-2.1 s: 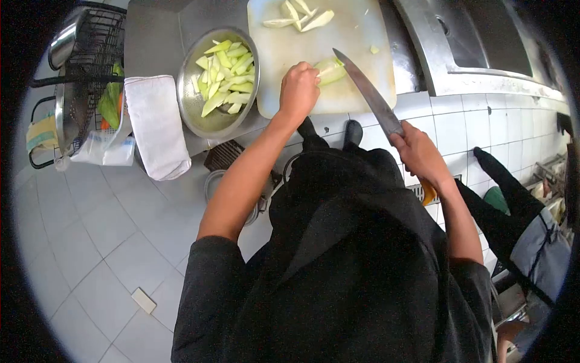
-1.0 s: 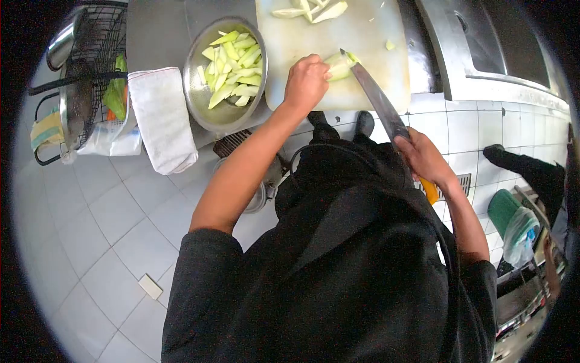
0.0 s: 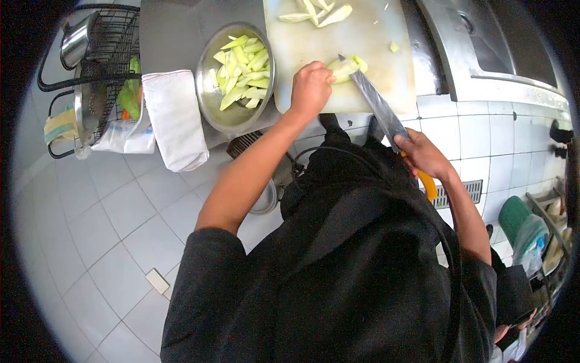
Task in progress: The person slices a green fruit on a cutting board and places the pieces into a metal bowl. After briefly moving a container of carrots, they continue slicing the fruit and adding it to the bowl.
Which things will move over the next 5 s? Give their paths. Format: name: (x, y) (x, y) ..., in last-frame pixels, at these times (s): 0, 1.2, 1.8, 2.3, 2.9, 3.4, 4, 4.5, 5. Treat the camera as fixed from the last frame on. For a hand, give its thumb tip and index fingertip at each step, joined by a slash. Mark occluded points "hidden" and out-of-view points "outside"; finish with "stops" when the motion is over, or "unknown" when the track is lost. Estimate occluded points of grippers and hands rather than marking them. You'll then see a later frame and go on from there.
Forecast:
large knife with orange handle: (385, 115) (380, 120) (378, 121) (368, 117) (357, 129) (368, 131) (416, 132) (416, 132) (407, 129)
pale fruit core strip: hidden hidden hidden (339, 65) (351, 62) (307, 3) (300, 4) stops
left hand: (329, 78)/(331, 74) (329, 79)/(329, 75) (323, 81)/(323, 76) (324, 79)/(323, 72) (351, 70)/(356, 53) (317, 13)/outside (343, 77)/(332, 60) (337, 68)/(342, 59) (342, 80)/(335, 67)
right hand: (396, 135)/(399, 147) (389, 139)/(390, 149) (386, 139)/(388, 149) (377, 134)/(383, 145) (369, 141)/(374, 148) (387, 153)/(393, 156) (427, 161)/(429, 168) (429, 161)/(430, 147) (422, 164)/(423, 151)

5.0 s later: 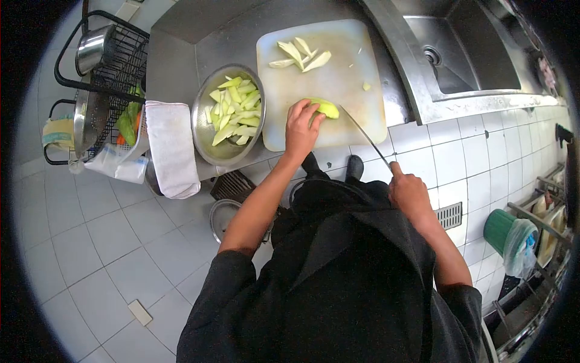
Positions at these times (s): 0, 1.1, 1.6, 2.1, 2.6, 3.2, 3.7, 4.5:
large knife with orange handle: (380, 154) (374, 144) (373, 145) (371, 149) (370, 152) (363, 136) (368, 147) (361, 135)
right hand: (396, 183)/(396, 171) (397, 172)/(393, 153) (392, 175)/(390, 159) (389, 182)/(387, 166) (387, 183)/(386, 167) (379, 161)/(379, 150) (384, 174)/(383, 160) (378, 157)/(376, 147)

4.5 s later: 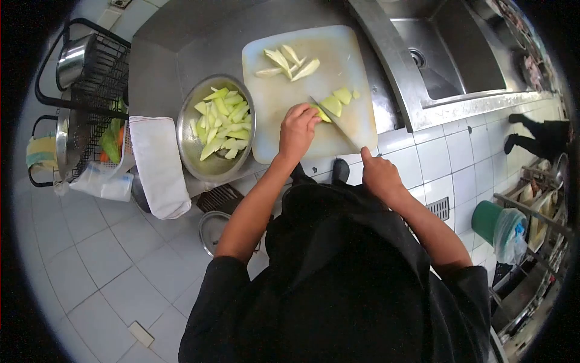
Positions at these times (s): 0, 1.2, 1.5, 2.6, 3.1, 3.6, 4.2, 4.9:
large knife with orange handle: (353, 144) (354, 151) (351, 144) (358, 157) (355, 153) (347, 142) (352, 147) (351, 148)
left hand: (317, 118)/(315, 112) (310, 117)/(311, 111) (309, 117)/(311, 110) (305, 122)/(309, 115) (303, 122)/(309, 114) (302, 125)/(310, 117) (301, 121)/(302, 116) (302, 121)/(301, 115)
right hand: (371, 166)/(369, 156) (373, 178)/(371, 168) (366, 167)/(364, 156) (376, 183)/(373, 170) (374, 175)/(370, 164) (367, 162)/(363, 153) (373, 172)/(371, 162) (376, 170)/(371, 160)

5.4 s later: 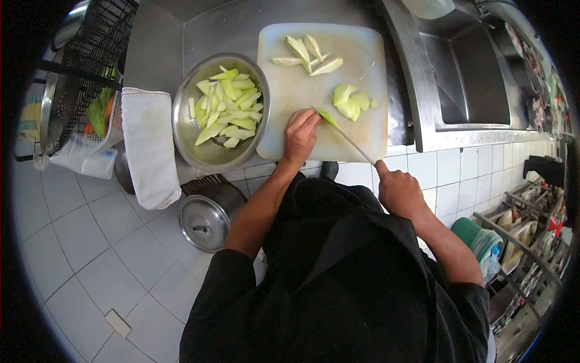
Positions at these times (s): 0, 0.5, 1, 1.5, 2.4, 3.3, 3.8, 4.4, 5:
large knife with orange handle: (366, 156) (361, 150) (361, 149) (396, 151) (384, 152) (369, 147) (355, 144) (356, 148) (387, 165)
peeled green fruit wedge: (324, 116) (323, 116) (323, 120) (327, 127) hidden (336, 121) (336, 121) (336, 121) (327, 119)
bunch of green fruit slices: (350, 102) (350, 102) (350, 102) (350, 102) (354, 95) (339, 96) (316, 77) (232, 97) (233, 99)
left hand: (315, 121)/(317, 115) (315, 121)/(318, 115) (316, 124)/(317, 119) (317, 130)/(322, 116) (362, 115)/(348, 87) (341, 96)/(336, 86) (323, 82)/(317, 75) (249, 111)/(229, 91) (328, 123)/(323, 111)
right hand: (387, 181)/(384, 170) (384, 172)/(380, 163) (373, 165)/(371, 164) (398, 167)/(395, 169) (383, 172)/(380, 174) (374, 165)/(375, 165) (363, 171)/(365, 166) (367, 169)/(367, 167) (391, 191)/(389, 192)

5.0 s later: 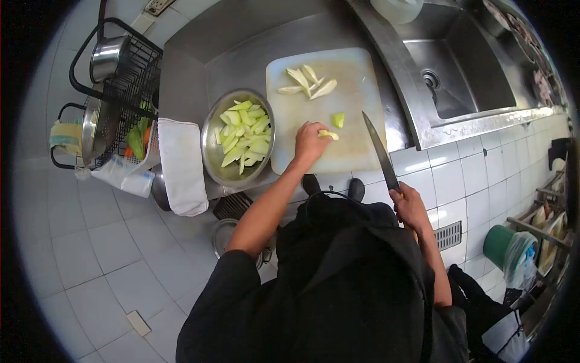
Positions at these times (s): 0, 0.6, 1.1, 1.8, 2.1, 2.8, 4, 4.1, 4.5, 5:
large knife with orange handle: (387, 168) (384, 170) (384, 174) (382, 167) (381, 166) (381, 165) (391, 181) (391, 182) (390, 183) (383, 175)
peeled green fruit wedge: (329, 134) (331, 134) (334, 133) (268, 135) hidden hidden hidden hidden hidden hidden
peeled green fruit wedge: hidden hidden hidden hidden (231, 157) (223, 153) (338, 132) (334, 132) (338, 132) (333, 129)
left hand: (329, 138)/(324, 128) (340, 123)/(334, 107) (328, 133)/(333, 124) (272, 142)/(267, 126) (231, 160)/(220, 149) (217, 157)/(215, 156) (324, 133)/(317, 128) (328, 136)/(320, 119) (331, 145)/(330, 128) (327, 137)/(326, 125)
right hand: (393, 192)/(394, 194) (390, 193)/(390, 196) (389, 196)/(389, 199) (387, 189)/(387, 189) (386, 189)/(386, 187) (386, 191)/(388, 184) (398, 199)/(400, 206) (398, 201)/(401, 208) (399, 203)/(400, 200) (400, 207)/(399, 188)

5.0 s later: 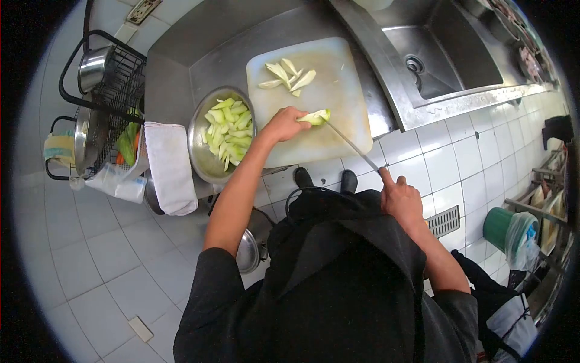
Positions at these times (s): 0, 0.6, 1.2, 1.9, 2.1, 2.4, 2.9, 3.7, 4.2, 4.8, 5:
large knife with orange handle: (367, 159) (365, 154) (361, 141) (370, 173) (370, 170) (368, 168) (362, 164) (357, 167) (350, 169) (347, 172) (342, 171)
left hand: (308, 126)/(307, 114) (306, 122)/(304, 112) (304, 123)/(304, 111) (309, 136)/(308, 126) (312, 132)/(312, 124) (308, 132)/(309, 128) (308, 131)/(308, 129) (308, 132)/(307, 130) (306, 131)/(305, 128) stops
right hand: (387, 190)/(385, 171) (385, 182)/(381, 162) (380, 164)/(378, 151) (381, 190)/(386, 197) (380, 185)/(386, 191) (378, 183)/(383, 191) (373, 180)/(377, 188) (364, 179)/(366, 190) (356, 179)/(357, 188) (353, 182)/(354, 188) (348, 181)/(350, 188)

